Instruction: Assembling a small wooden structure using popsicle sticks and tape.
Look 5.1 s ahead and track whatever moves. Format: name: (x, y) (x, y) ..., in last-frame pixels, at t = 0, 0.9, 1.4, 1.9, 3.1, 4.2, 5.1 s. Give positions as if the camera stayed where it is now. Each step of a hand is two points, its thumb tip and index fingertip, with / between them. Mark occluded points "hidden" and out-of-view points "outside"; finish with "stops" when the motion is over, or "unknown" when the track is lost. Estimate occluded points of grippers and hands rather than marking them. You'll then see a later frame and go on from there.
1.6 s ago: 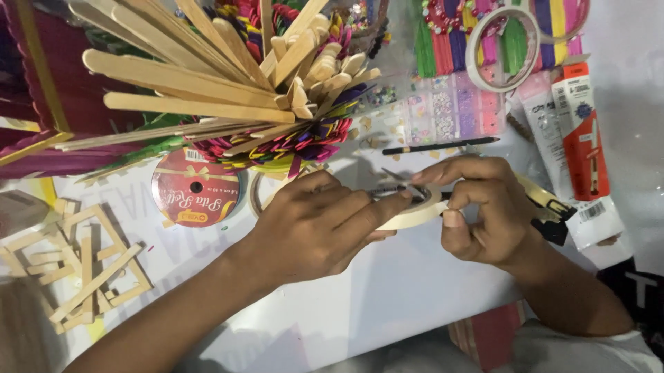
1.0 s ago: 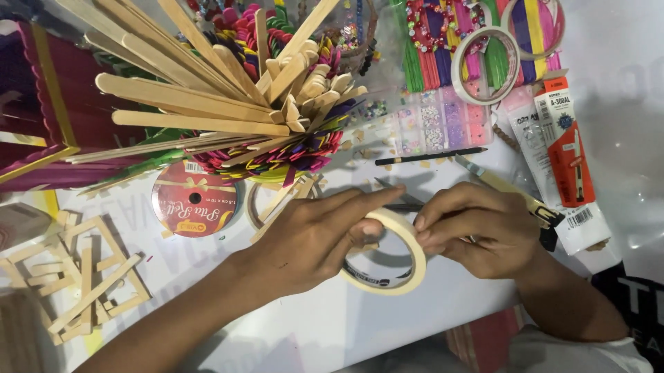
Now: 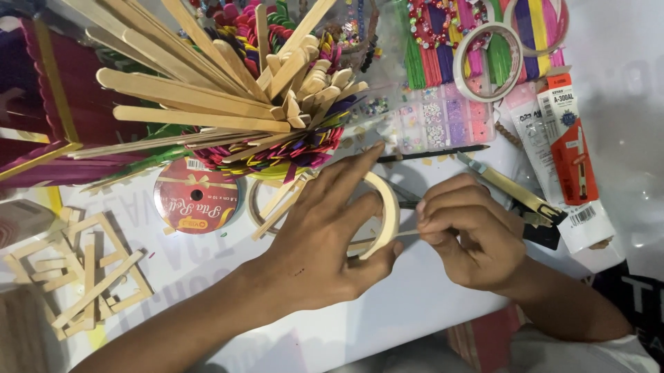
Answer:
cream masking tape roll: (363, 216) (357, 214) (353, 207) (348, 210) (401, 247) (440, 125) (440, 125)
narrow wooden popsicle stick piece: (359, 246) hidden hidden hidden hidden (362, 250) (399, 292)
small strip of masking tape: (409, 233) (401, 221) (393, 219) hidden hidden hidden hidden
left hand: (392, 243)/(375, 222) (381, 242)/(361, 220) (389, 227)/(365, 212) (382, 229)/(363, 205) (377, 250)/(383, 243) (343, 248)/(345, 256) (389, 293)/(391, 284)
right hand: (428, 230)/(422, 222) (409, 225)/(436, 160) (393, 224)/(398, 215) (384, 232)/(382, 217) (419, 273)/(423, 231) (379, 250)/(382, 211) (414, 297)/(408, 242)

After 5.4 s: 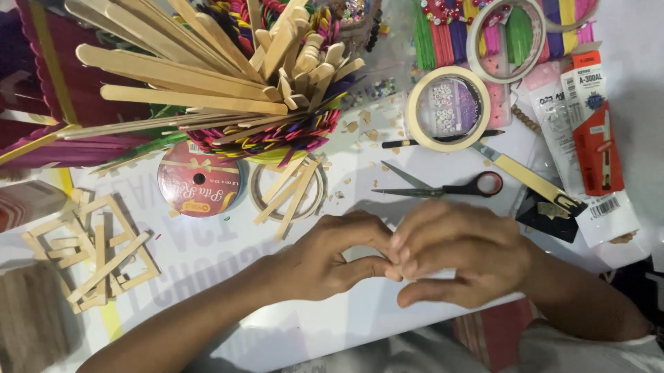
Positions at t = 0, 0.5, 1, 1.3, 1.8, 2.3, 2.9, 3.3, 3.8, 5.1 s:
narrow wooden popsicle stick piece: (392, 266) (385, 252) (367, 223) (363, 217) (373, 229) (374, 232) (370, 232) (375, 233) (379, 227) (366, 231)
small strip of masking tape: hidden (388, 261) (382, 221) (374, 216) (386, 209) (396, 201) (396, 204) (394, 205) (409, 187) (408, 221)
left hand: (395, 269)/(399, 261) (379, 248)/(383, 233) (358, 221)/(369, 211) (351, 212)/(349, 214) (357, 221)/(375, 216) (364, 220)/(371, 221) (365, 220)/(369, 221) (381, 229)/(372, 219) (384, 228)/(374, 219) (374, 239)/(381, 247)
right hand: (395, 306)/(404, 267) (391, 264)/(388, 261) (379, 235)/(381, 222) (371, 224)/(377, 218) (384, 231)/(391, 207) (389, 236)/(391, 198) (389, 239)/(391, 204) (389, 235)/(390, 207) (410, 201)/(405, 185) (413, 214)/(407, 212)

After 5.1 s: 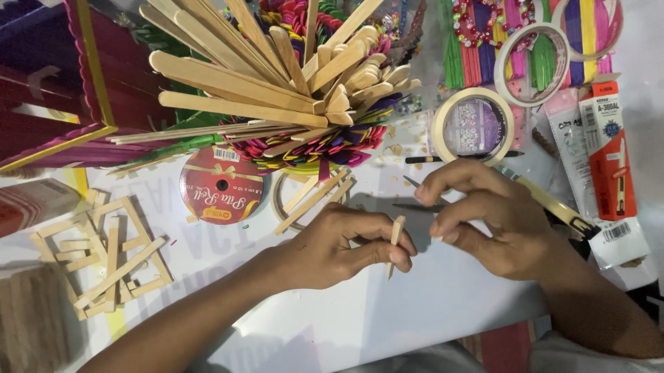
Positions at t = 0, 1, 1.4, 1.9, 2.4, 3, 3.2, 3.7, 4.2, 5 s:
narrow wooden popsicle stick piece: (394, 246) (413, 253) (409, 247) (411, 257) (398, 234) stops
small strip of masking tape: (437, 237) (450, 241) (449, 246) (448, 252) hidden hidden hidden hidden hidden hidden
left hand: (404, 254)/(408, 262) (413, 263)/(425, 260) (399, 247)/(413, 271) (400, 257)/(423, 273) (387, 235)/(404, 252) (381, 236)/(401, 233) (380, 238)/(394, 234) (382, 238)/(396, 231) (384, 239)/(397, 231) (384, 240)/(397, 240)
right hand: (442, 231)/(435, 228) (430, 251)/(446, 242) (426, 268)/(437, 233) (422, 263)/(445, 243) (439, 233)/(435, 211) (412, 239)/(423, 208) (411, 238)/(417, 209) (408, 237)/(418, 213) stops

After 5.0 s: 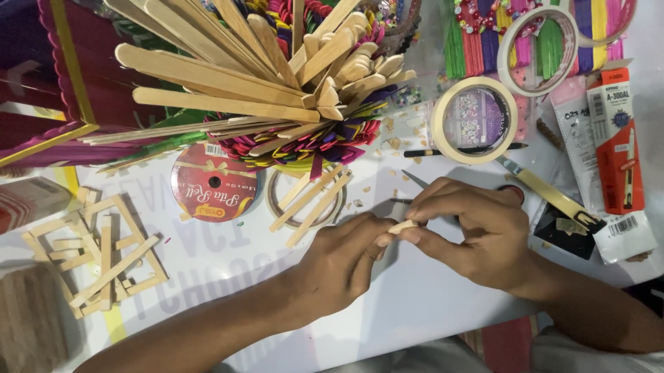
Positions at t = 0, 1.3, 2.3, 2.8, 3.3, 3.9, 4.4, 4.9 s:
narrow wooden popsicle stick piece: (396, 229) (401, 254) (404, 258) (399, 231) (400, 239) (400, 241) (406, 269) (401, 235)
small strip of masking tape: hidden (416, 244) (425, 244) (408, 223) (409, 232) (410, 229) (418, 259) (405, 229)
left hand: (379, 238)/(393, 238) (393, 250)/(404, 285) (395, 250)/(429, 270) (387, 235)/(392, 261) (386, 242)/(391, 272) (388, 236)/(379, 273) (398, 259)/(379, 294) (392, 241)/(393, 273)
right hand: (403, 233)/(416, 213) (417, 249)/(407, 229) (427, 252)/(415, 236) (407, 231)/(411, 219) (412, 236)/(411, 223) (416, 237)/(414, 225) (423, 265)/(404, 252) (409, 231)/(400, 225)

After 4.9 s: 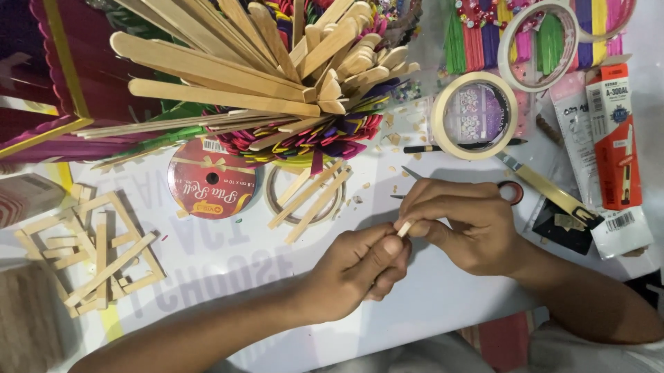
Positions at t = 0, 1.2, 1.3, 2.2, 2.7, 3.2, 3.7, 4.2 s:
narrow wooden popsicle stick piece: (402, 232) (401, 239) (400, 239) (374, 196) (377, 210) (383, 222) (379, 218) (398, 240)
left hand: (393, 238)/(393, 271) (393, 245)/(390, 275) (393, 244)/(396, 274) (370, 200)/(372, 190) (379, 210)/(385, 204) (383, 214)/(374, 225) (391, 228)/(389, 218) (412, 256)/(390, 243)
right hand: (410, 228)/(401, 222) (403, 243)/(406, 221) (401, 241)/(405, 225) (411, 217)/(417, 214) (394, 212)/(398, 210) (420, 202)/(422, 192) (405, 223)/(409, 214) (433, 155)/(456, 113)

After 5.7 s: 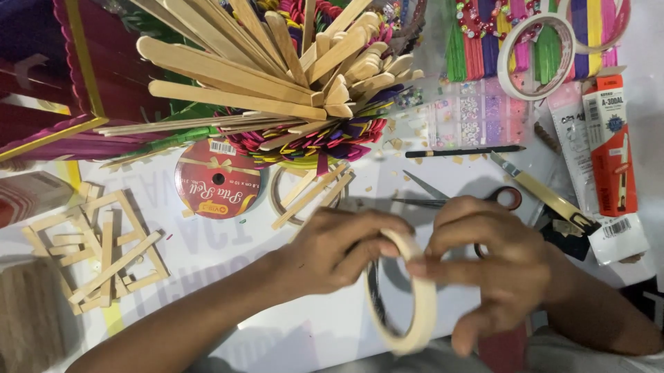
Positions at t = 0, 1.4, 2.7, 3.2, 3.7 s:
cream masking tape roll: (400, 290) (400, 291) (400, 278) (387, 262) (379, 277)
left hand: (391, 241)/(405, 226) (378, 292)/(403, 276) (376, 277)/(399, 263) (349, 229)/(377, 232) (378, 221)/(395, 243)
right hand: (461, 353)/(414, 266) (427, 304)/(449, 317) (411, 289)/(439, 311) (434, 299)/(411, 253) (423, 270)/(417, 264)

